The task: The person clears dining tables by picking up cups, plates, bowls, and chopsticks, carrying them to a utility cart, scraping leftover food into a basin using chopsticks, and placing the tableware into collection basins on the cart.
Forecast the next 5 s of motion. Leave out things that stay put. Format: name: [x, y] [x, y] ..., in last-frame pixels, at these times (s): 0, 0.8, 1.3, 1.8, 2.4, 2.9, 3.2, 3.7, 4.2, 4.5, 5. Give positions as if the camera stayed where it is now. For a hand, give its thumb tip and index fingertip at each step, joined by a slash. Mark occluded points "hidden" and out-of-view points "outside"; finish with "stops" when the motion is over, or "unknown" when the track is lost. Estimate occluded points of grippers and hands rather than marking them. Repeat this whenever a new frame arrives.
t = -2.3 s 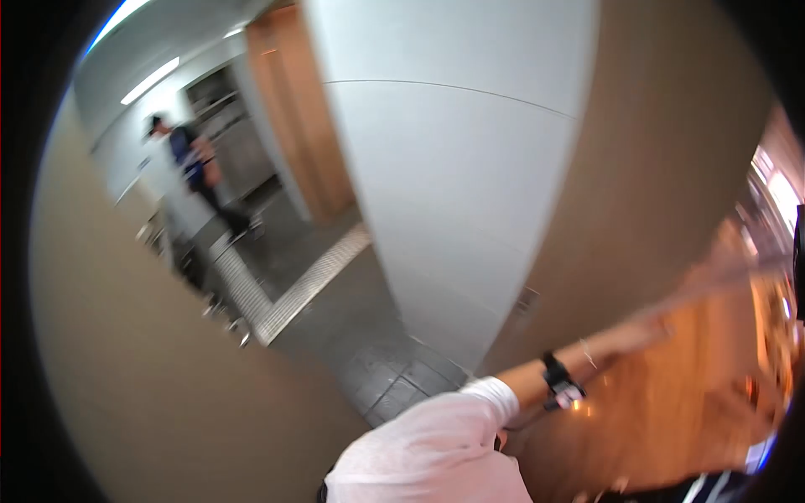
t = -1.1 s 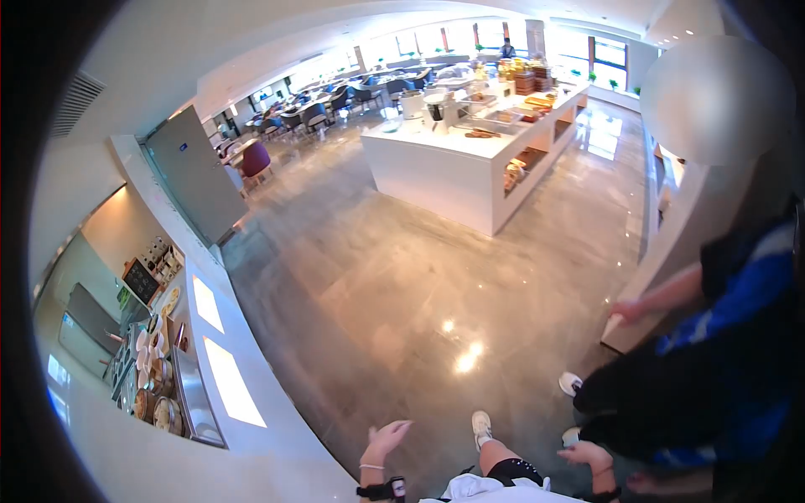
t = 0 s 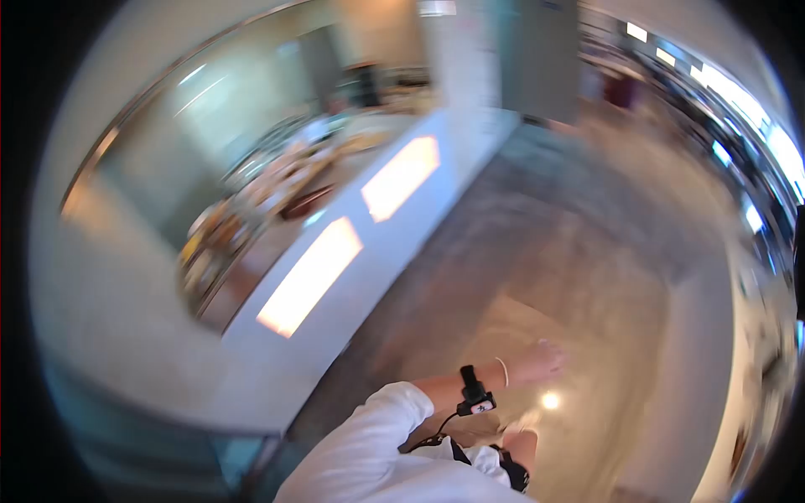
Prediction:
left hand: [555, 369]/[559, 361] [633, 199]/[628, 198] [732, 126]/[735, 127] [704, 161]/[702, 164] [775, 185]/[775, 187] [773, 192]/[774, 195] [795, 229]/[794, 229] [789, 245]/[789, 246] unknown
right hand: [585, 487]/[584, 494] [676, 133]/[675, 130] [680, 109]/[680, 108] [715, 132]/[715, 131] [773, 249]/[771, 251] unknown

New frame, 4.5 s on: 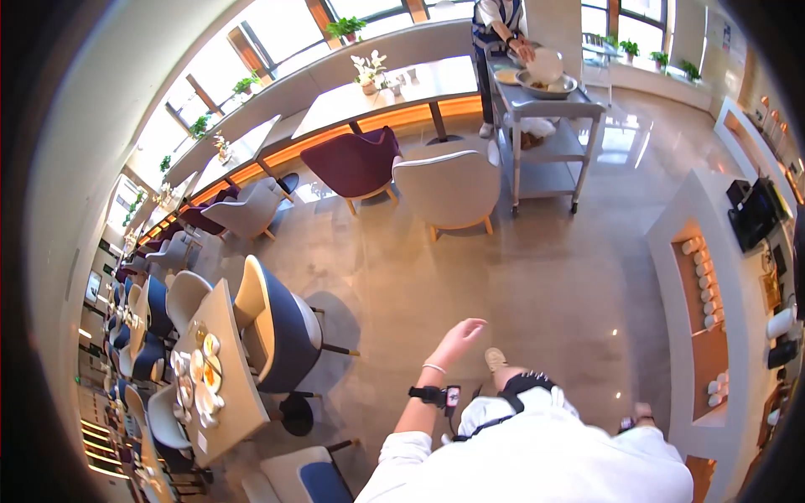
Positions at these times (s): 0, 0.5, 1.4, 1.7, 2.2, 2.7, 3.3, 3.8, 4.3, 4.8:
white cup: [395, 87] [395, 87] [395, 87] [395, 87] [395, 87] [397, 74] [468, 42] [542, 80] [542, 79] [520, 46]
left hand: [475, 330]/[475, 326] [316, 243]/[320, 247] [309, 126]/[314, 129] [312, 120]/[316, 122] [325, 107]/[329, 109] [344, 102]/[348, 106] [366, 89]/[369, 93] [386, 68]/[388, 73] [392, 74]/[394, 78] [398, 73]/[399, 79]
right hand: [633, 403]/[634, 403] [421, 159]/[421, 165] [362, 102]/[364, 102] [379, 86]/[387, 87] [392, 84]/[392, 88] [396, 73]/[396, 77] [466, 42]/[463, 45] [540, 77]/[541, 81] [536, 78]/[538, 80] [520, 43]/[518, 46]

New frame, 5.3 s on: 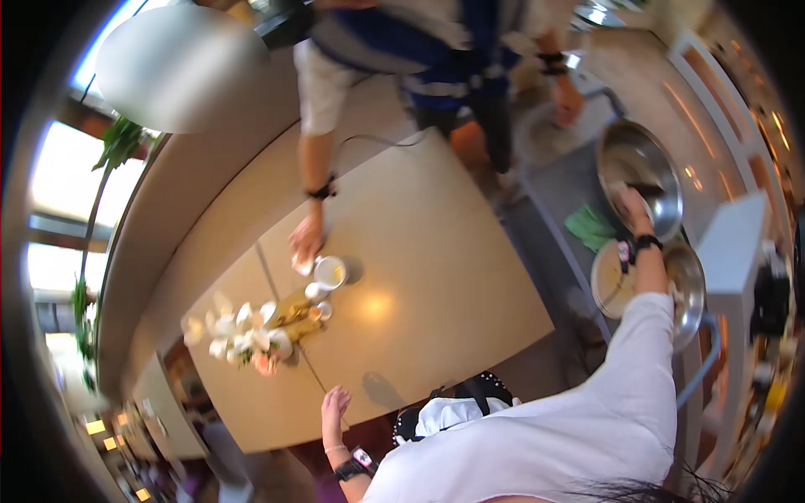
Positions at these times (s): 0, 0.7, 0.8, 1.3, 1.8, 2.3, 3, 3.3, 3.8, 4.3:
white cup: [652, 216] [630, 212] [630, 212] [630, 212] [630, 212] [630, 212] [630, 212] [630, 212] hidden hidden
white cup: [330, 272] [330, 272] [332, 271] [344, 292] [569, 315] [686, 330] [678, 235] [635, 158] [614, 174] hidden
left hand: [336, 391]/[341, 386] [324, 425]/[331, 418] [322, 438]/[329, 432] [321, 430]/[327, 425] [364, 378]/[371, 373] [383, 361]/[387, 357] [403, 361]/[402, 356] [389, 361]/[388, 357] [372, 376]/[372, 372] [363, 411]/[365, 406]
right hand: [617, 191]/[618, 194] [345, 303]/[352, 264] [331, 295]/[341, 260] [339, 312]/[342, 282] [547, 334]/[602, 315] [684, 333]/[698, 323] [669, 231]/[689, 231] [624, 161]/[650, 157] [618, 184]/[622, 165] [631, 186]/[633, 183]

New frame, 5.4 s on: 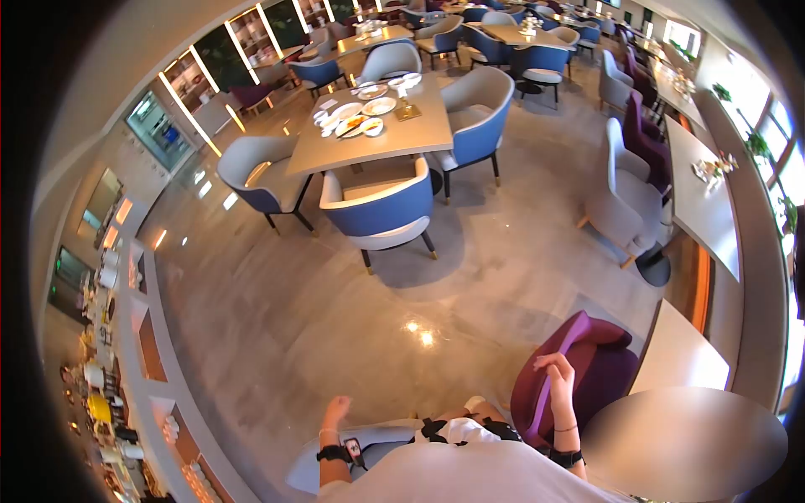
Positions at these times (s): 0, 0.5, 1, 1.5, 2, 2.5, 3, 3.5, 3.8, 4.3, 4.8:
pair of black chopsticks: hidden [354, 125] [354, 125] [354, 125] [354, 125] [354, 125] [358, 121] [358, 120] [336, 101] [319, 101] [314, 115]
pair of black chopsticks: hidden hidden [359, 83] [359, 83] [359, 83] [359, 83] [364, 80] [363, 72] [330, 90] [322, 99] [311, 107]
left hand: [350, 397]/[351, 399] [291, 341]/[292, 341] [273, 339]/[276, 342] [219, 240]/[220, 242] [247, 167]/[250, 170] [299, 99]/[303, 99] [352, 88]/[355, 83] [350, 82]/[350, 85] [320, 96]/[317, 100] [305, 106]/[304, 112] [295, 117]/[292, 122]
right hand: [549, 367]/[543, 364] [515, 270]/[510, 269] [336, 189]/[333, 191] [281, 173]/[280, 174] [299, 139]/[299, 138] [323, 124]/[327, 123] [340, 127]/[346, 127] [339, 125]/[342, 126] [320, 103]/[321, 106] [305, 100]/[308, 102] [304, 108]/[309, 111]

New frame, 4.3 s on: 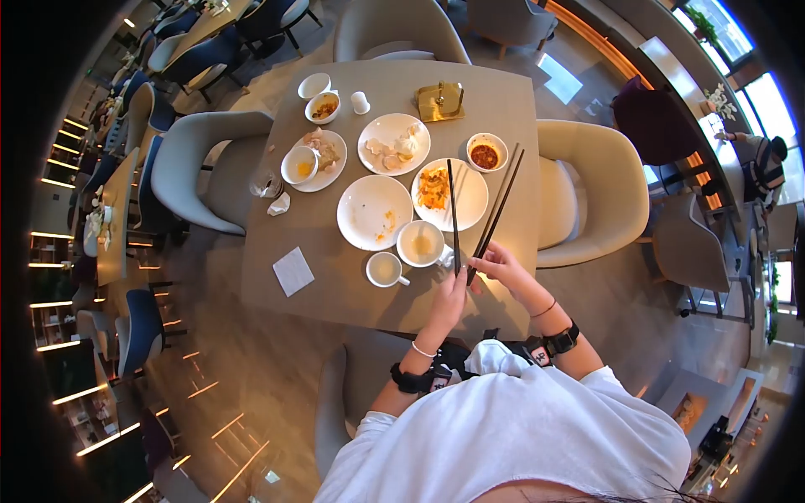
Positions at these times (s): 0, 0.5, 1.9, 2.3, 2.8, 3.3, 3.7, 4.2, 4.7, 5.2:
pair of black chopsticks: [496, 214] [523, 234] [422, 218] [430, 214] [658, 266] [711, 345] [726, 378] [751, 345] [773, 320] [770, 253]
pair of black chopsticks: [453, 216] [490, 244] [420, 221] [430, 214] [656, 266] [710, 345] [725, 378] [750, 346] [772, 320] [768, 252]
white cup: [384, 269] [384, 269] [382, 271] [393, 279] [567, 241] [688, 267] [730, 307] [751, 307] [763, 280] [760, 279]
small white bowl: [420, 243] [420, 243] [416, 247] [434, 242] [646, 285] [700, 339] [719, 369] [746, 343] [769, 320] [769, 258]
left hand: [464, 269]/[472, 277] [502, 297]/[506, 309] [395, 288]/[398, 283] [404, 299]/[407, 293] [569, 267]/[570, 264] [683, 273]/[680, 275] [726, 306]/[722, 309] [749, 309]/[747, 311] [761, 285]/[759, 286] [760, 287]/[759, 287]
right hand: [471, 260]/[470, 256] [514, 258]/[498, 254] [432, 234]/[446, 242] [454, 228]/[459, 231] [663, 287]/[657, 292] [706, 349]/[699, 351] [721, 378]/[716, 381] [750, 350]/[745, 353] [771, 324]/[768, 328] [771, 263]/[769, 266]

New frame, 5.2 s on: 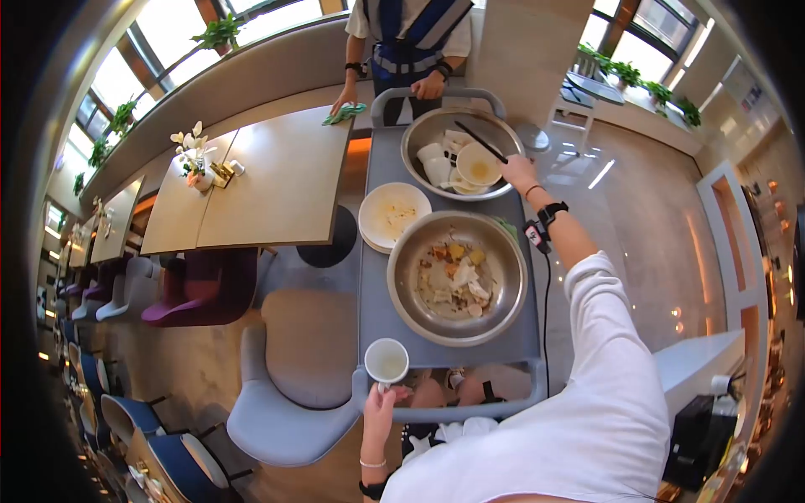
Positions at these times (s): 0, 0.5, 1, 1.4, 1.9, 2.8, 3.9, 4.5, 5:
pair of black chopsticks: [482, 142] [474, 146] [471, 159] [479, 158] [479, 158] [479, 158] hidden hidden hidden
pair of black chopsticks: [482, 142] [475, 147] [471, 160] [472, 157] [472, 157] [472, 157] hidden hidden hidden
white cup: [386, 361] [391, 333] [418, 276] [427, 168] [425, 128] [429, 158] hidden hidden hidden
left hand: [391, 390]/[396, 385] [397, 360]/[399, 353] [403, 297]/[409, 308] [408, 168]/[413, 185] [415, 122]/[415, 134] [422, 149]/[414, 149] outside unknown
right hand: [497, 164]/[509, 169] [487, 156]/[495, 152] [492, 176]/[489, 161] [529, 206]/[528, 189] [592, 361]/[594, 354] [577, 373]/[577, 367] outside unknown

